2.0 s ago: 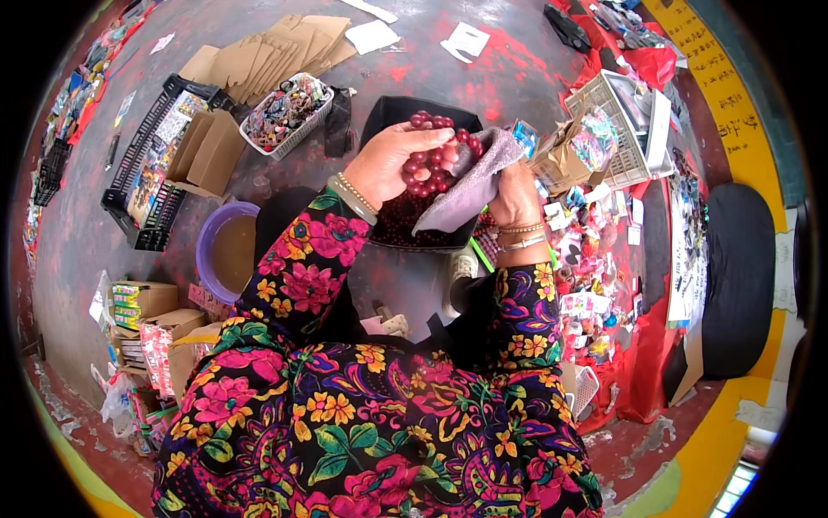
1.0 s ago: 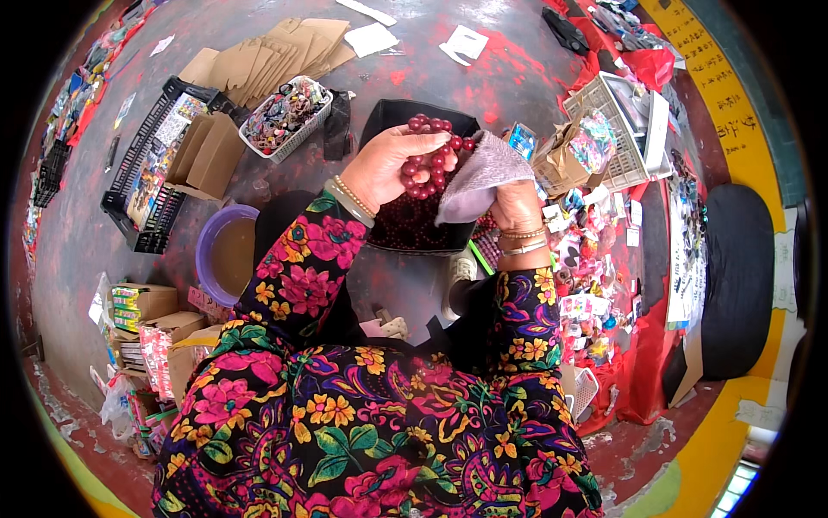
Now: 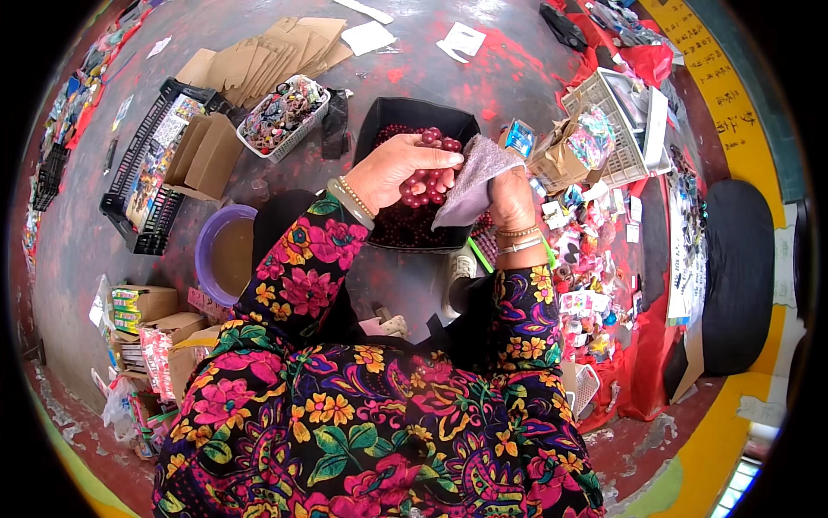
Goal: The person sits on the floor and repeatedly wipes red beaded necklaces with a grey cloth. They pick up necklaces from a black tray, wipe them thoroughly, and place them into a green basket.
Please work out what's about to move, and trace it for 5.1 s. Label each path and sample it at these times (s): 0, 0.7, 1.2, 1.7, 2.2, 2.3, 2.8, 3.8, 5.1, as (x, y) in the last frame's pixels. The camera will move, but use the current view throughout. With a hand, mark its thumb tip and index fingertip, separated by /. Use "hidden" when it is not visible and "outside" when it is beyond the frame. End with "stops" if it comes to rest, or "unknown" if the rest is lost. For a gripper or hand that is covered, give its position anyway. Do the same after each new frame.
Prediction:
grey-lilac cloth: (476, 176) (488, 167) (491, 174) (493, 170) (489, 177) (487, 177) (492, 174) (479, 175) (452, 216)
red bead bracelet: (424, 166) (419, 153) (428, 159) (427, 159) (430, 164) (426, 159) (429, 169) (424, 144) (342, 157)
red bead bracelet: (446, 174) (453, 164) (466, 172) (471, 160) (456, 185) (453, 178) (464, 182) (442, 146) (435, 198)
left hand: (451, 153)/(455, 165) (432, 130)/(446, 140) (443, 139)/(454, 146) (440, 130)/(454, 143) (457, 152)/(459, 159) (449, 143)/(454, 149) (449, 147)/(458, 155) (422, 116)/(435, 119) (356, 130)/(373, 127)
right hand: (487, 148)/(473, 143) (499, 157)/(477, 130) (502, 143)/(487, 138) (501, 143)/(490, 131) (493, 145)/(480, 139) (498, 143)/(484, 139) (493, 144)/(479, 144) (494, 140)/(477, 136) (452, 189)/(445, 191)

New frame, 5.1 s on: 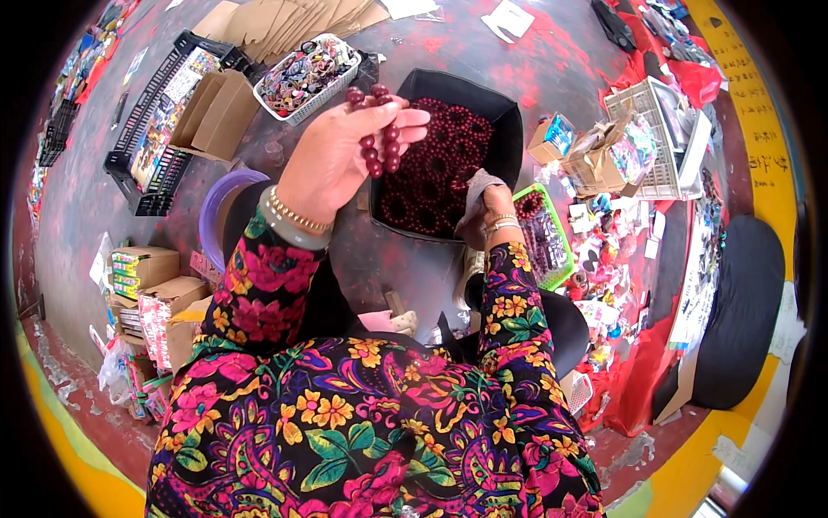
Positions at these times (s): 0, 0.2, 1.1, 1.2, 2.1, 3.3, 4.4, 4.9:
grey-lilac cloth: (476, 201) (470, 197) (551, 129) (548, 132) (538, 164) (495, 162) (508, 182) (513, 169)
red bead bracelet: (366, 133) (361, 133) (440, 144) (452, 151) (464, 143) (461, 157) (470, 154) (459, 135)
red bead bracelet: (388, 131) (384, 131) (464, 146) (480, 153) (495, 160) (482, 190) (480, 187) (483, 168)
left hand: (385, 104)/(406, 102) (381, 110)/(402, 107) (459, 136)/(480, 139) (465, 144)/(490, 149) (478, 131)/(496, 135) (483, 129)/(499, 137) (498, 167)/(508, 158) (477, 126)/(492, 123)
right hand: (480, 172)/(473, 173) (473, 167)/(466, 169) (584, 158)/(564, 108) (562, 164)/(548, 113) (573, 142)/(553, 123) (501, 150)/(506, 155) (542, 134)/(514, 138) (524, 147)/(510, 133)

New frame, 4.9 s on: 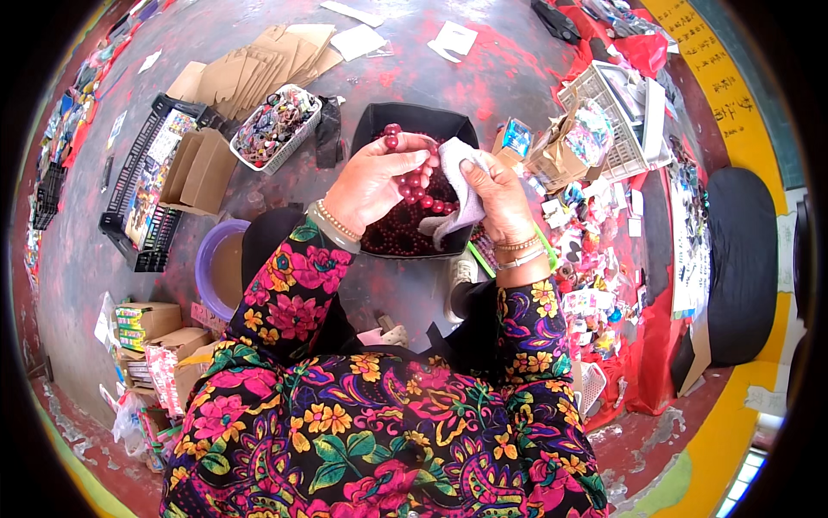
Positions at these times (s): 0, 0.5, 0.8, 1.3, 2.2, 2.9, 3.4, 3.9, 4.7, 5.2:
grey-lilac cloth: (459, 184) (470, 197) (496, 184) (499, 215) (462, 194) (498, 187) (498, 186) (486, 195) (491, 194) (499, 188)
red bead bracelet: (404, 164) (408, 162) (397, 161) (396, 159) (401, 172) (414, 158) (407, 168) (418, 186) (416, 186) (413, 194)
red bead bracelet: (431, 189) (441, 172) (416, 168) (414, 166) (419, 191) (459, 186) (449, 187) (445, 203) (451, 205) (458, 200)
left hand: (417, 153)/(430, 147) (416, 151)/(428, 144) (402, 145)/(412, 137) (401, 143)/(408, 137) (416, 167)/(431, 155) (444, 166)/(446, 160) (428, 155)/(437, 152) (444, 175)/(444, 183) (435, 160)/(442, 183) (439, 160)/(448, 180)
right hand: (464, 162)/(451, 153) (511, 142)/(487, 139) (522, 149)/(497, 150) (507, 162)/(488, 179) (430, 159)/(418, 146) (487, 147)/(468, 153) (467, 170)/(464, 160) (457, 176)/(459, 175) (461, 182)/(462, 177) (465, 168)/(466, 172)

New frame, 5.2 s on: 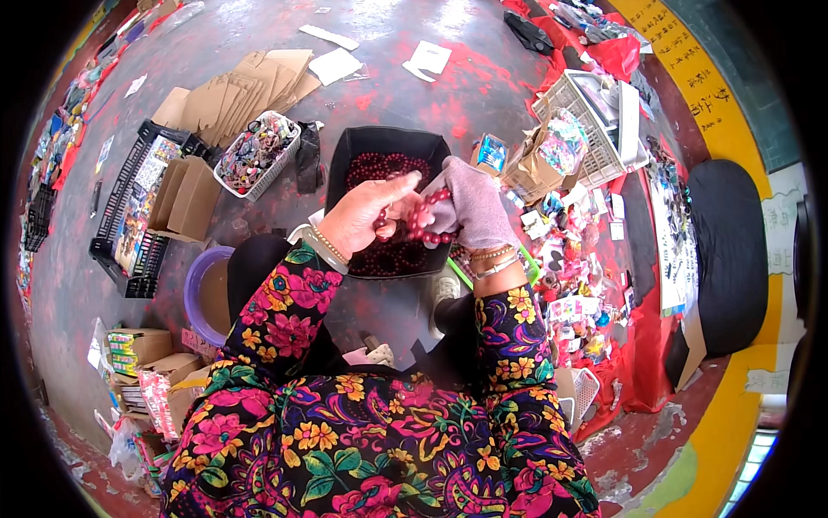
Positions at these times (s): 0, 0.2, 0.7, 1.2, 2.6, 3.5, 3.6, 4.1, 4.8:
grey-lilac cloth: (472, 203) (466, 202) (467, 205) (465, 200) (454, 229) (443, 191) (450, 180) (443, 205) (453, 187)
red bead bracelet: (388, 214) (392, 208) (391, 209) (389, 195) (340, 166) (350, 178) (368, 179) (409, 218) (399, 201)
red bead bracelet: (432, 218) (426, 220) (427, 217) (428, 201) (427, 231) hidden hidden hidden hidden
left hand: (411, 180)/(421, 199) (415, 188)/(420, 203) (414, 187)/(421, 200) (403, 174)/(416, 178) (357, 178)/(357, 189) (346, 160)/(361, 166) (345, 156)/(368, 167) (403, 174)/(420, 200) (403, 177)/(414, 192)
right hand: (438, 186)/(439, 189) (433, 185)/(440, 175) (433, 190)/(444, 180) (443, 167)/(435, 175) (441, 226)/(438, 226) (430, 198)/(428, 200) (429, 188)/(419, 177) (411, 177)/(407, 172) (424, 164)/(425, 151)

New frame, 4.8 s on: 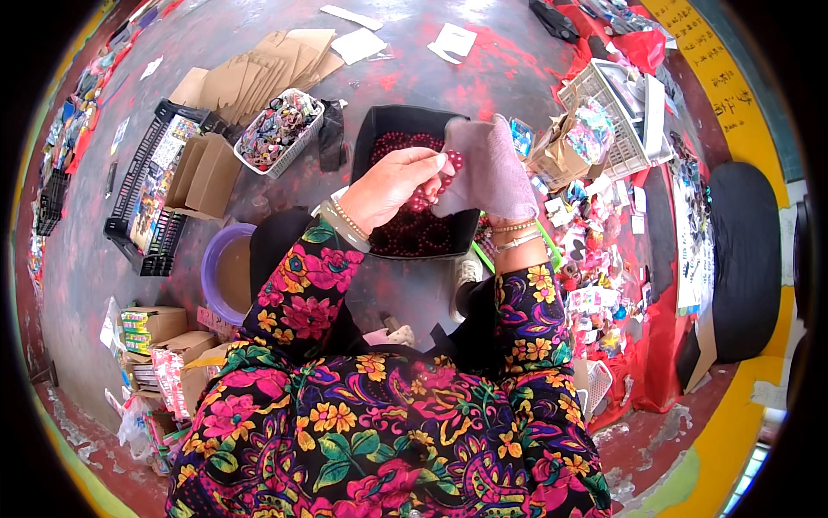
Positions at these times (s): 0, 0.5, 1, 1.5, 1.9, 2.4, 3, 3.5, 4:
grey-lilac cloth: (489, 168) (498, 179) (488, 186) (487, 187) (503, 179) (493, 184) (484, 187) (488, 191) (502, 185)
red bead bracelet: (435, 180) (451, 182) (445, 196) (445, 195) (460, 184) (449, 187) (444, 194) (443, 192) (458, 184)
left hand: (439, 156)/(449, 172) (437, 157)/(451, 165) (445, 177)/(448, 166) (443, 171)/(447, 159) (446, 171)/(448, 165) (439, 156)/(445, 159) (439, 158)/(448, 166) (445, 165)/(452, 169) (444, 163)/(452, 157)
right hand: (460, 144)/(461, 131) (480, 157)/(479, 148) (453, 172)/(443, 154) (448, 177)/(446, 165) (471, 174)/(475, 140) (467, 172)/(466, 144) (451, 184)/(448, 162) (452, 177)/(450, 167) (465, 172)/(469, 154)

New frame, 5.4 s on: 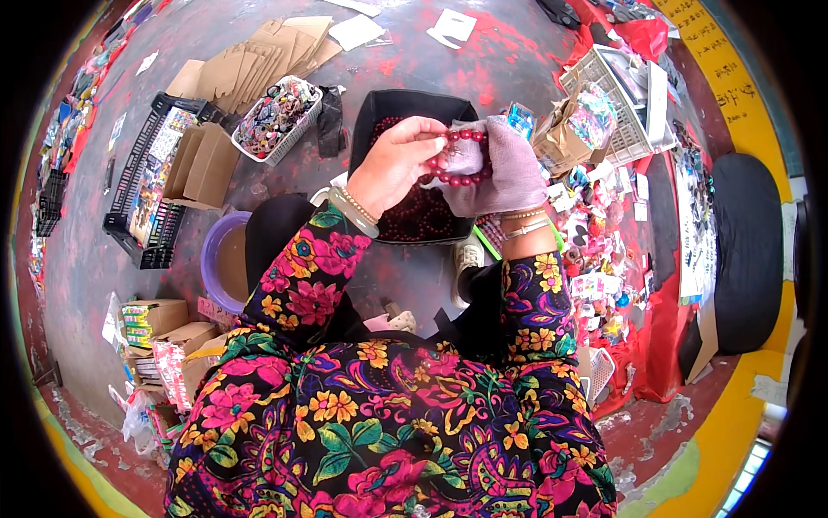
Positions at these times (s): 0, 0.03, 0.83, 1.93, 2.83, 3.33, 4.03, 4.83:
grey-lilac cloth: (501, 170) (501, 169) (495, 179) (501, 173) (495, 180) (501, 174) (513, 248) (506, 286)
red bead bracelet: (459, 157) (459, 157) (445, 182) (459, 165) (448, 181) (450, 173) (381, 164) (381, 136)
left hand: (438, 136)/(449, 131) (438, 137)/(448, 130) (446, 143)/(449, 145) (447, 151)/(456, 141) (445, 149)/(452, 147) (447, 153)/(452, 151) (386, 156)/(383, 146) (373, 140)/(367, 142)
right hand: (466, 168)/(471, 136) (466, 168)/(469, 136) (453, 174)/(450, 157) (467, 170)/(474, 137) (461, 189)/(452, 155) (469, 179)/(460, 146) (483, 241)/(474, 231) (468, 280)/(462, 269)

